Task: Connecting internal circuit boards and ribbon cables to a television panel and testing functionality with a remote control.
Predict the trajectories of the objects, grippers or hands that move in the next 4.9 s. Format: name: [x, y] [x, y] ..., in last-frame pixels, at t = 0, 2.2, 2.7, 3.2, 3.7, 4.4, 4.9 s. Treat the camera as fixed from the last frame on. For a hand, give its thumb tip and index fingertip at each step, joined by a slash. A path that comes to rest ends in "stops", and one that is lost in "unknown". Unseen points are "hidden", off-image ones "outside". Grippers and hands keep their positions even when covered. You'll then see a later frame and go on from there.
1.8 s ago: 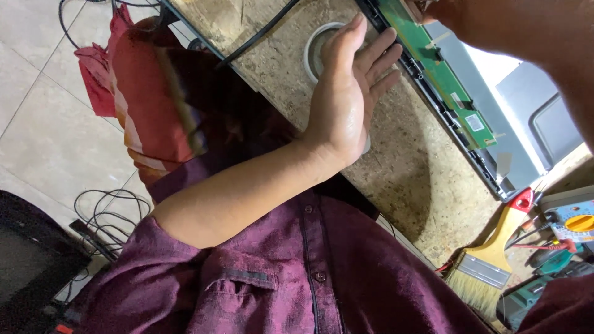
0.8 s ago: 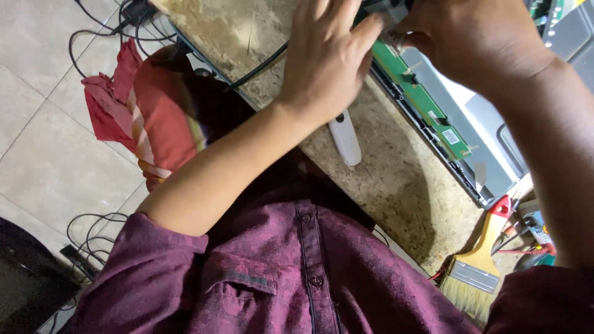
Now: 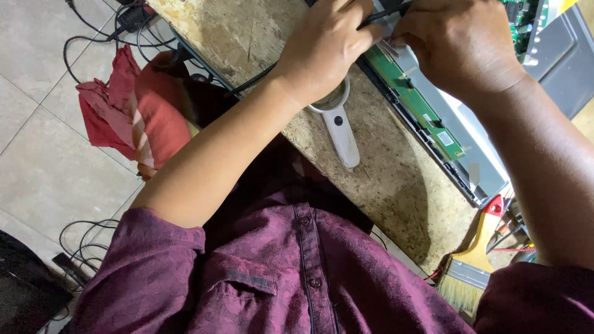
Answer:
black power cord: [255, 79] hidden hidden [290, 42] stops

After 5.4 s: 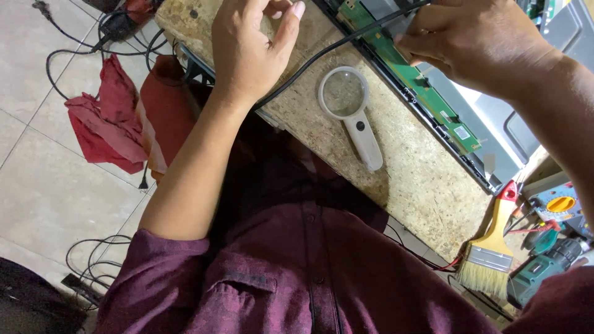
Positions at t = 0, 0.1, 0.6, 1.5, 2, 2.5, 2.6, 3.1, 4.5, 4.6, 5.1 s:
green main circuit board: [542, 11] [542, 11] [542, 11] [542, 11] [542, 11] [542, 11] [542, 11] [542, 11] [542, 11] [542, 11] [528, 21]
left hand: [297, 4]/[288, 3] [296, 5]/outside [295, 3]/[292, 8] [303, 4]/[293, 7] [302, 4]/[293, 7] [307, 0]/[294, 9] [308, 0]/[296, 8] outside [459, 44]/[446, 15] [465, 37]/outside [466, 35]/outside
right hand: [424, 50]/[404, 43] [417, 50]/[403, 43] [412, 53]/[400, 44] [409, 54]/[403, 41] [415, 49]/[404, 41] [416, 51]/[405, 39] [416, 49]/[408, 38] outside [577, 42]/[573, 42] [520, 82]/[529, 75] [492, 72]/[494, 67]

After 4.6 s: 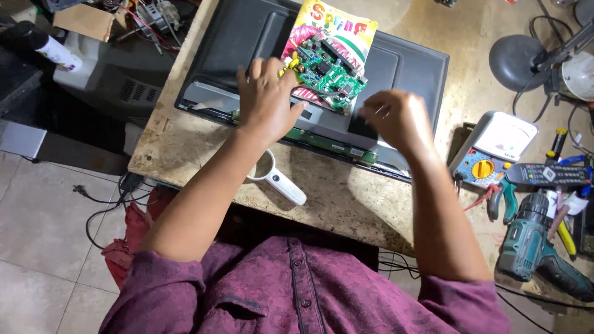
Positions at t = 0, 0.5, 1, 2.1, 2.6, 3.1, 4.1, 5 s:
green main circuit board: [325, 73] [333, 82] [339, 75] [339, 64] [333, 58] [332, 57] [316, 56] [316, 60]
left hand: [307, 105]/[292, 85] [314, 101]/[336, 65] [322, 97]/[356, 59] [335, 87]/[335, 81] [339, 71]/[335, 67] [341, 78]/[338, 73] [318, 86]/[310, 75] [313, 80]/[312, 25]
right hand: [360, 112]/[364, 105] [333, 115]/[332, 112] [339, 98]/[346, 97] [337, 95]/[347, 91] [339, 80]/[341, 74] [342, 85]/[341, 88] [342, 90]/[343, 88] [340, 90]/[342, 89]

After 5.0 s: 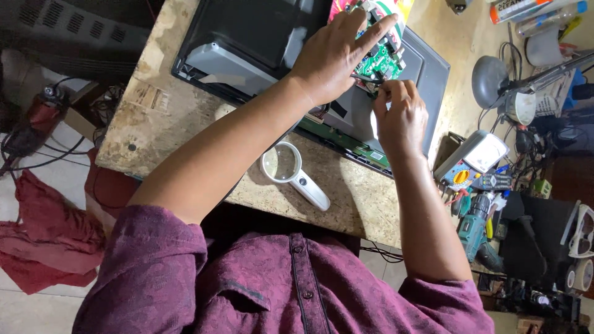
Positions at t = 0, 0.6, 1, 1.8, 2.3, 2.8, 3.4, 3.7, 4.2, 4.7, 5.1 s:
left hand: [351, 71]/[394, 16] [344, 58]/[395, 17] [347, 49]/[392, 16] [346, 49]/[392, 14] [347, 51]/[394, 14] [348, 49]/[393, 13] [345, 50]/[390, 12] [343, 45]/[389, 12] [346, 60]/[385, 12] [360, 77]/[362, 60] [370, 103]/[366, 94]
right hand: [384, 92]/[384, 91] [383, 92]/[381, 92] [384, 92]/[382, 95] [382, 91]/[380, 95] [380, 93]/[379, 94] [379, 93]/[378, 94] [382, 92]/[380, 90] [381, 92]/[378, 92] [384, 90]/[385, 86] [380, 100]/[381, 99] [374, 110]/[374, 105]

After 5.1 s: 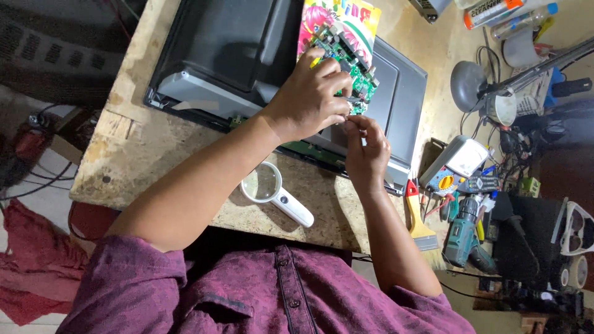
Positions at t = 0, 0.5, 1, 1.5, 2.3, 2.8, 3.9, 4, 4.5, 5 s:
green main circuit board: [348, 72] [348, 71] [353, 70] [354, 69] [351, 78] [351, 80] [344, 75] [346, 73] [330, 53] [311, 66]
colorful Spring booklet: [341, 28] [341, 28] [341, 28] [341, 28] [341, 28] [341, 28] [357, 36] [360, 32] [355, 52] [349, 105]
left hand: [345, 119]/[339, 111] [338, 125]/[332, 121] [318, 100]/[324, 69] [322, 77]/[320, 20] [328, 73]/[330, 33] [335, 73]/[328, 30] [320, 51]/[331, 4] [322, 50]/outside [309, 33]/outside [300, 45]/[302, 13]
right hand: [350, 125]/[350, 120] [338, 130]/[341, 124] [338, 132]/[338, 127] [337, 135]/[339, 127] [344, 136]/[347, 129] [351, 138]/[350, 132] [337, 65]/[369, 41] [345, 52]/[361, 38] [340, 55]/[346, 46] [370, 112]/[377, 88]

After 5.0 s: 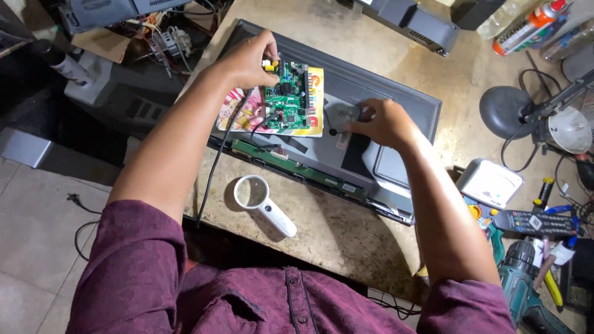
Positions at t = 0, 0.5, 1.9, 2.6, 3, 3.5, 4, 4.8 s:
green main circuit board: [287, 95] [294, 103] [302, 107] [303, 108] [304, 108] [303, 108] [296, 109] [300, 117]
thin backlight wire with small plug: [342, 122] [342, 122] [336, 82] [329, 82] [335, 86] [351, 81] [339, 82] [324, 84]
left hand: [275, 80]/[272, 58] [284, 88]/[285, 64] [292, 93]/[298, 70] [294, 93]/[299, 72] [294, 94]/[299, 73] [294, 92]/[296, 72] [286, 93]/[287, 70] [292, 102]/[291, 79]
right hand: [344, 129]/[357, 110] [342, 109]/[349, 91] [331, 73]/[329, 75] [329, 76]/[321, 77] [335, 80]/[328, 82] [358, 68]/[357, 68] [356, 59]/[348, 63] [324, 75]/[322, 75]

